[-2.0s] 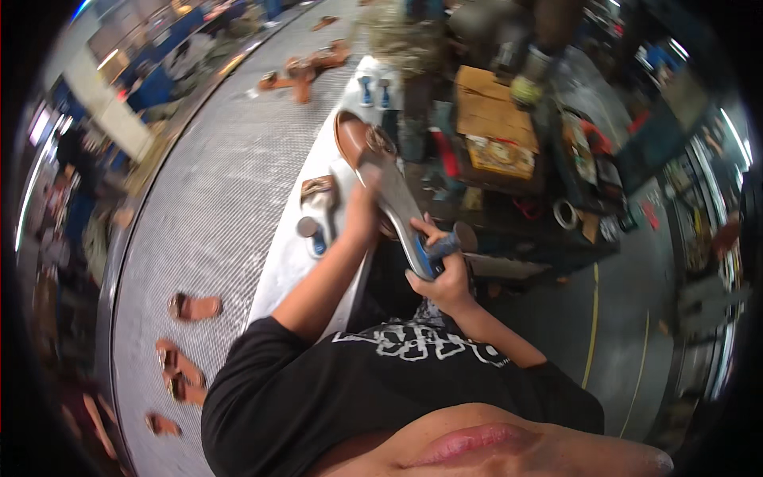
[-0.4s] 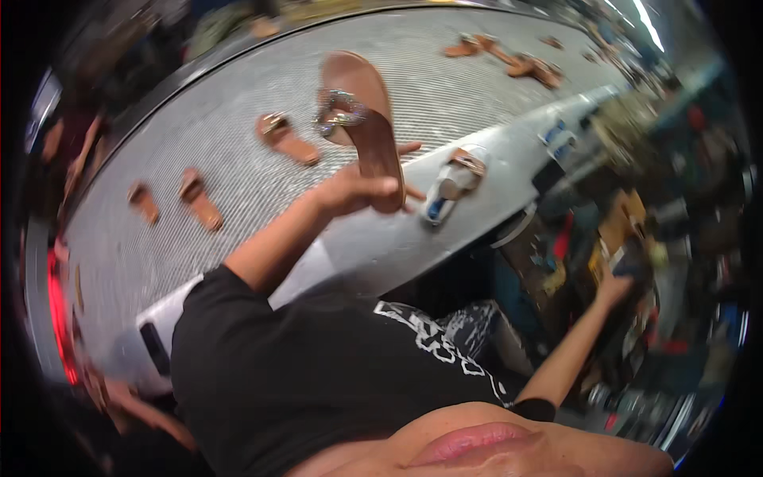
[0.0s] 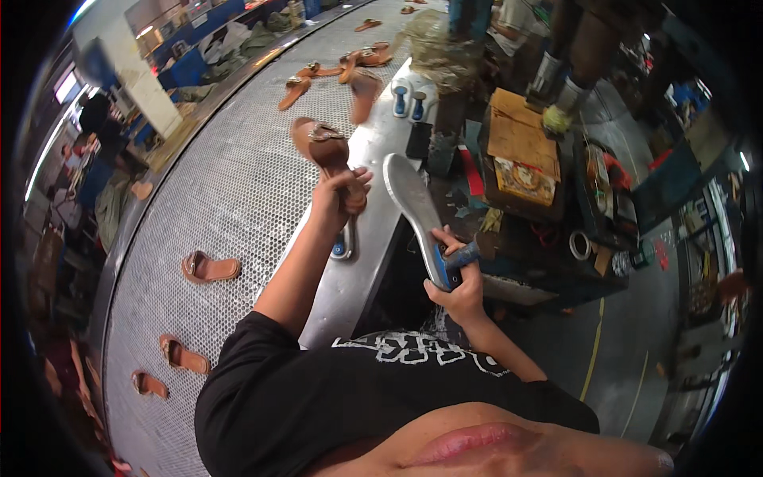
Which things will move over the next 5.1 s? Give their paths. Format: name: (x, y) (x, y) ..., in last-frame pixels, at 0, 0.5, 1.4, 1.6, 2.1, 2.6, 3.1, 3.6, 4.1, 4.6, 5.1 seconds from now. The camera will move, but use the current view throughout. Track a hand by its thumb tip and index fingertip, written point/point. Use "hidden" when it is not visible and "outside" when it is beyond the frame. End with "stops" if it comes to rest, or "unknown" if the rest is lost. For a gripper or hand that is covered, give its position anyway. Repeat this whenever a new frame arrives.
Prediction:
silver shoe last with blue peg: (420, 217) (539, 147) (538, 136) (540, 137) (450, 209) (548, 158) (562, 268) (396, 288) (534, 192) (533, 136) (539, 165)
brown sandal with jeweled strap: (328, 157) (536, 124) (533, 127) (533, 127) (386, 87) (386, 87) hidden hidden hidden hidden hidden
brown sandal with jeweled strap: (150, 384) (150, 384) (146, 395) (119, 329) (359, 170) (536, 145) (565, 239) (394, 273) (527, 173) (530, 123) (533, 150)
brown sandal with jeweled strap: (211, 268) (211, 268) (211, 268) (211, 268) (211, 268) (211, 268) (254, 252) (218, 170) (269, 242) (270, 242) (276, 257)
left hand: (357, 173)/(368, 172) (477, 256)/(471, 210) (163, 376)/(162, 390) (146, 338)/(144, 340) (368, 188)/(382, 183) (414, 203)/(409, 173) (269, 268)/(272, 248) (207, 201)/(204, 192) (305, 263)/(290, 245) (307, 262)/(292, 247) (297, 273)/(297, 258)
right hand: (427, 281)/(446, 255) (509, 177)/(533, 160) (552, 154)/(564, 151) (541, 155)/(555, 144) (434, 275)/(454, 248) (511, 201)/(531, 180) (517, 236)/(544, 229) (450, 347)/(467, 311) (517, 231)/(539, 209) (519, 161)/(549, 151) (357, 269)/(373, 224)

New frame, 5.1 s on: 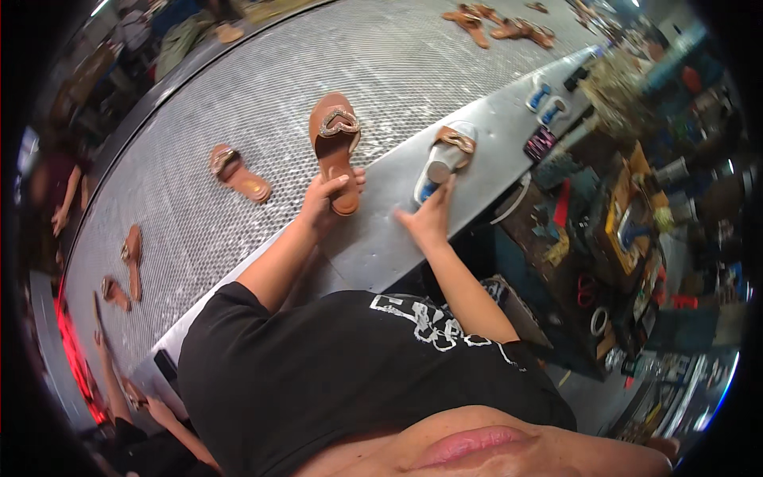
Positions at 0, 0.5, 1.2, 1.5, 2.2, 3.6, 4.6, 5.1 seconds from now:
silver shoe last with blue peg: (627, 229) (627, 229) (628, 190) (558, 193) (425, 156) stops
silver shoe last with blue peg: (444, 165) (504, 184) (613, 289) (616, 205) (631, 236) (526, 214) (609, 192) (634, 231)
brown sandal with jeweled strap: (627, 215) (627, 215) (633, 181) (567, 182) (435, 138) stops
brown sandal with jeweled strap: (336, 149) (409, 97) (604, 268) (613, 188) hidden (436, 17) stops
brown sandal with jeweled strap: (240, 174) (240, 174) (240, 174) (240, 174) (242, 151) (556, 115) (620, 175) (631, 190)
left hand: (347, 179)/(352, 164) (440, 139)/(450, 142) (611, 230)/(617, 195) (521, 222)/(533, 192) (247, 177)/(260, 143) (502, 138)/(503, 152) (451, 276)/(469, 264) (227, 149)/(216, 138)
right hand: (405, 208)/(446, 175) (473, 248)/(502, 229) (573, 306)/(595, 309) (591, 225)/(616, 218) (632, 232)/(643, 231) (487, 273)/(522, 257) (588, 202)/(611, 196) (631, 234)/(644, 234)

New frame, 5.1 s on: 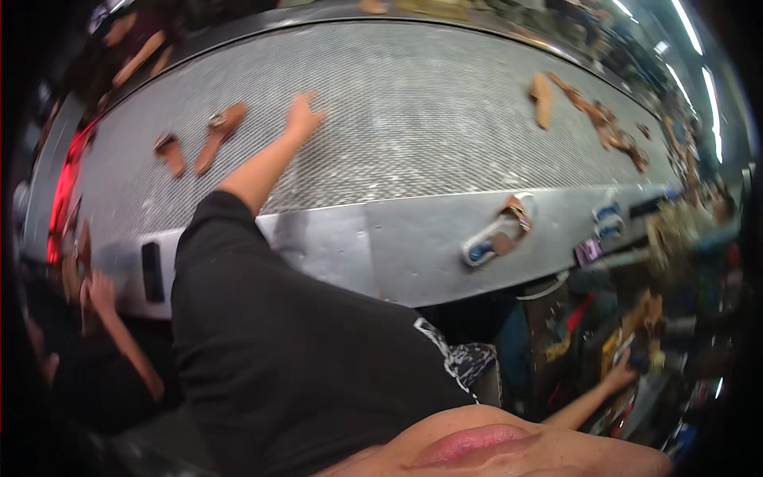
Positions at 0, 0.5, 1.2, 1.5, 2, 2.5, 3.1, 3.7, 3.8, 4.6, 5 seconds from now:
silver shoe last with blue peg: (498, 231) (498, 231) (498, 231) (498, 231) (498, 231) (498, 231) (498, 231) (540, 260) (576, 272) (617, 378) (639, 320)
silver shoe last with blue peg: (632, 348) (638, 342) (596, 292) (598, 343) (620, 364) (626, 319) (635, 332) (635, 332) (635, 332) (622, 293) (534, 261)
brown sandal with jeweled strap: (516, 215) (516, 215) (516, 215) (516, 215) (516, 215) (516, 215) (516, 215) (530, 236) (593, 180) stops
brown sandal with jeweled strap: (647, 315) (646, 327) (625, 317) (625, 317) (618, 301) (589, 184) (561, 111) stops
brown sandal with jeweled strap: (219, 135) (255, 117) (681, 270) (652, 363) (643, 358) (634, 307) (641, 314) (651, 323) (651, 323) (645, 294) (589, 274)
brown sandal with jeweled strap: (169, 154) (169, 154) (169, 154) (169, 154) (169, 154) (169, 154) (178, 154) (574, 280) (639, 257) (636, 369) (658, 317)
left hand: (323, 116)/(317, 100) (227, 134)/(215, 131) (571, 215)/(566, 220) (580, 347)/(580, 334) (603, 319)/(613, 313) (564, 227)/(582, 210) (193, 161)/(177, 165) (491, 261)/(495, 265) (545, 212)/(547, 211) (621, 321)/(639, 298) (545, 309)/(570, 279)
right hand: (629, 350)/(638, 353) (617, 327)/(629, 330) (542, 336)/(570, 332) (549, 361)/(570, 366) (587, 366)/(601, 373) (611, 327)/(623, 336) (494, 306)/(530, 293) (500, 283)/(533, 276) (524, 305)/(551, 300) (577, 385)/(598, 392) (614, 322)/(632, 329)

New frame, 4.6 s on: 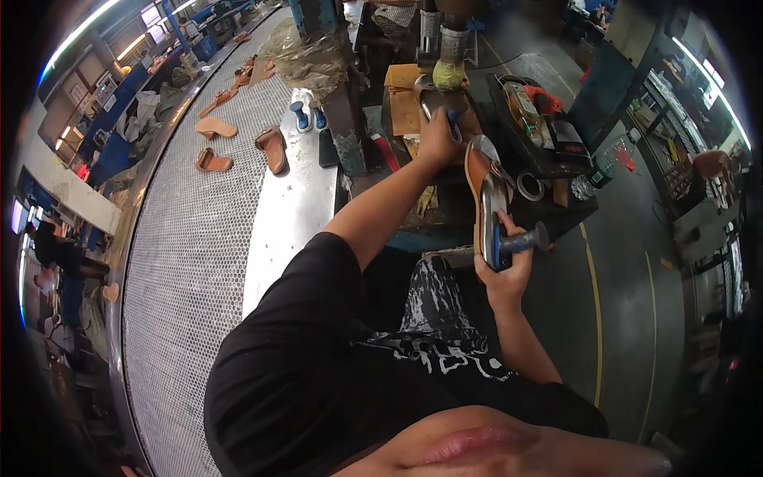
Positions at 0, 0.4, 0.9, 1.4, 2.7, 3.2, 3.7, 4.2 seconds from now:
silver shoe last with blue peg: (490, 205) (457, 116) (518, 108) (501, 102) (447, 115) (447, 115) (385, 191) (306, 241)
silver shoe last with blue peg: (436, 110) (366, 218) (366, 214) (366, 214) (337, 212) (498, 210) (456, 126) (468, 106)
brown sandal with jeweled strap: (434, 93) (366, 194) (233, 102) stops
brown sandal with jeweled strap: (485, 179) (450, 98) hidden hidden (444, 96) (444, 96) (387, 174) (303, 219)
brown sandal with jeweled strap: outside outside outside (211, 475) (231, 259) (500, 185) (447, 112) (443, 91)
left hand: (454, 134)/(434, 105) (379, 266)/(358, 229) (314, 308)/(292, 286) (195, 446)/(193, 444) (282, 228)/(288, 221) (466, 161)/(449, 137) (393, 236)/(381, 208) (279, 222)/(280, 211)
right hand: (478, 254)/(504, 224) (448, 150)/(470, 121) (519, 130)/(528, 106) (496, 125)/(512, 109) (353, 281)/(362, 255) (490, 264)/(512, 247) (452, 165)/(469, 136) (442, 138)/(460, 110)

